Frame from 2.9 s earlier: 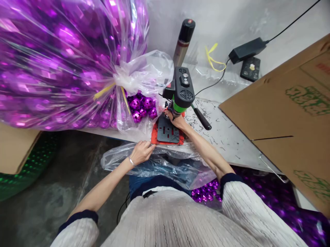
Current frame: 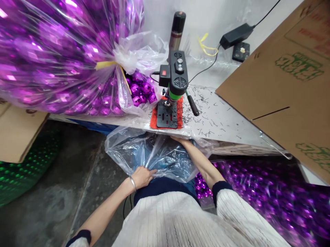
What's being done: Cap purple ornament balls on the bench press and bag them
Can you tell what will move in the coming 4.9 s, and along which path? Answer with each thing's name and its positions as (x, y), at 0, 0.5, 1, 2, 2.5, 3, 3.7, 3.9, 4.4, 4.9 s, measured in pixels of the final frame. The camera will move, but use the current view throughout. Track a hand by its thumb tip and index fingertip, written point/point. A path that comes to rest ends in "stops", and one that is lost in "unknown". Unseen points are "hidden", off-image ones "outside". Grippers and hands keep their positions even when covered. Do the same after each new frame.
clear plastic bag: (155, 155) (161, 156) (162, 154) (161, 151) stops
black press lever: (193, 106) (193, 106) (193, 106) (193, 106) (193, 106) (193, 106) (193, 106) (193, 106) (193, 106) (192, 115)
purple ornament ball: hidden hidden hidden (139, 102) (159, 126) (160, 130) (158, 113) (163, 114) (169, 115) (169, 113)
left hand: (153, 176)/(156, 171) (160, 145)/(158, 139) (145, 140)/(141, 135) (144, 106)/(138, 96) (155, 125)/(157, 122) (154, 127)/(167, 130) (160, 114)/(155, 112) (166, 117)/(158, 111) (171, 120)/(165, 110) (173, 119)/(166, 108)

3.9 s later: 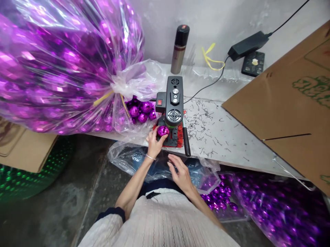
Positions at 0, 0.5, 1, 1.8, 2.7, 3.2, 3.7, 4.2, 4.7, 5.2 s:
black press lever: (186, 142) (186, 142) (187, 146) (181, 150) (186, 149) (185, 148) (185, 149) stops
purple ornament ball: (163, 132) (169, 133) (169, 131) (168, 132) (165, 160) hidden hidden hidden hidden hidden
purple ornament ball: hidden hidden hidden hidden hidden (144, 107) (153, 134) (165, 130) (169, 133) (169, 131)
left hand: (166, 134)/(160, 126) (172, 137)/(166, 127) (174, 136)/(167, 125) (174, 137)/(167, 126) (162, 150)/(165, 142) (152, 109)/(149, 104) (151, 133)/(151, 125) (168, 134)/(162, 125) (170, 139)/(167, 127) (172, 137)/(167, 125)
right hand: (170, 164)/(166, 156) (173, 165)/(169, 158) (174, 148)/(180, 139) (177, 144)/(174, 147) (179, 138)/(175, 145) stops

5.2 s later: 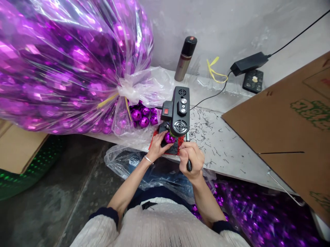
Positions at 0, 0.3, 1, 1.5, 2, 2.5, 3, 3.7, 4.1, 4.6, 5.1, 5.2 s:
purple ornament ball: (170, 138) (169, 138) (169, 137) (169, 160) hidden hidden hidden hidden hidden hidden hidden hidden
purple ornament ball: hidden hidden hidden hidden (139, 118) (140, 121) (139, 128) (154, 142) (166, 139) (171, 139) stops
left hand: (173, 144)/(168, 131) (172, 145)/(168, 132) (172, 144)/(168, 131) (170, 168)/(169, 151) (148, 119)/(142, 116) (148, 128)/(146, 116) (142, 128)/(139, 120) (159, 143)/(156, 135) (169, 144)/(162, 132) (174, 145)/(170, 133) stops

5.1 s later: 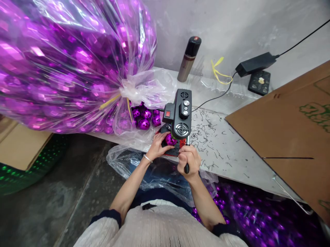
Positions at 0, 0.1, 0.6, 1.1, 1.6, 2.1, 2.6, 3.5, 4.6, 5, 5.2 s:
black press lever: (187, 164) (186, 164) (185, 163) (193, 163) (189, 164) (188, 164) (196, 163) (187, 164) (195, 162) (190, 164) (190, 164)
purple ornament ball: (171, 140) (170, 140) (170, 140) (169, 152) (166, 177) hidden hidden hidden hidden hidden hidden
purple ornament ball: hidden hidden hidden hidden (141, 123) (144, 123) (162, 140) (171, 140) (169, 149) (166, 186) hidden
left hand: (175, 147)/(171, 134) (175, 147)/(171, 134) (175, 147)/(171, 134) (174, 161)/(168, 140) (149, 126)/(146, 117) (150, 126)/(141, 114) (165, 141)/(159, 131) (175, 147)/(170, 133) (172, 153)/(169, 139) (151, 127)/(146, 120) (152, 118)/(145, 114)
right hand: (182, 155)/(177, 157) (182, 156)/(177, 157) (181, 156)/(177, 157) (187, 150)/(181, 157) (184, 152)/(180, 159) (183, 152)/(179, 159) (187, 147)/(184, 156) (182, 155)/(178, 157) (189, 149)/(182, 156) (185, 151)/(180, 158) (184, 151)/(180, 159)

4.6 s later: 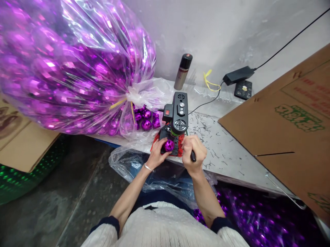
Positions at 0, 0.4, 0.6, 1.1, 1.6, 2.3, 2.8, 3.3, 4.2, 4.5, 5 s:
black press lever: (192, 154) (188, 156) (188, 157) (189, 156) (189, 156) (185, 158) (184, 158) (191, 155) (188, 156) stops
purple ornament ball: (169, 145) (168, 177) hidden hidden hidden hidden hidden hidden hidden hidden hidden
purple ornament ball: hidden hidden (146, 122) (163, 138) (171, 140) (171, 140) (170, 139) (169, 152) hidden hidden hidden
purple ornament ball: hidden hidden hidden (156, 123) (156, 123) (156, 123) (156, 123) (156, 123) (153, 129) (163, 135) (167, 138)
left hand: (172, 153)/(168, 140) (151, 128)/(147, 123) (152, 121)/(146, 118) (166, 141)/(161, 134) (174, 146)/(169, 134) (175, 146)/(170, 135) (173, 144)/(170, 134) (172, 161)/(169, 144) (149, 128)/(150, 122) (161, 134)/(161, 128) (169, 144)/(166, 133)
right hand: (186, 143)/(181, 149) (183, 146)/(178, 152) (182, 146)/(179, 153) (183, 145)/(180, 151) (183, 146)/(179, 152) (181, 151)/(177, 153) (180, 151)/(176, 153) (186, 142)/(181, 149) (183, 145)/(179, 152) stops

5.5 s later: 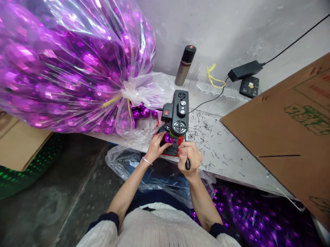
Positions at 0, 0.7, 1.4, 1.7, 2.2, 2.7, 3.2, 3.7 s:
purple ornament ball: (169, 138) (169, 139) (169, 139) (170, 140) (159, 177) hidden hidden hidden
purple ornament ball: hidden hidden hidden hidden hidden (145, 112) (161, 139) (170, 138)
left hand: (171, 144)/(168, 132) (172, 145)/(169, 133) (171, 145)/(168, 133) (171, 144)/(169, 133) (157, 149)/(156, 136) (149, 116)/(149, 105) (161, 140)/(159, 133) (173, 145)/(168, 133)

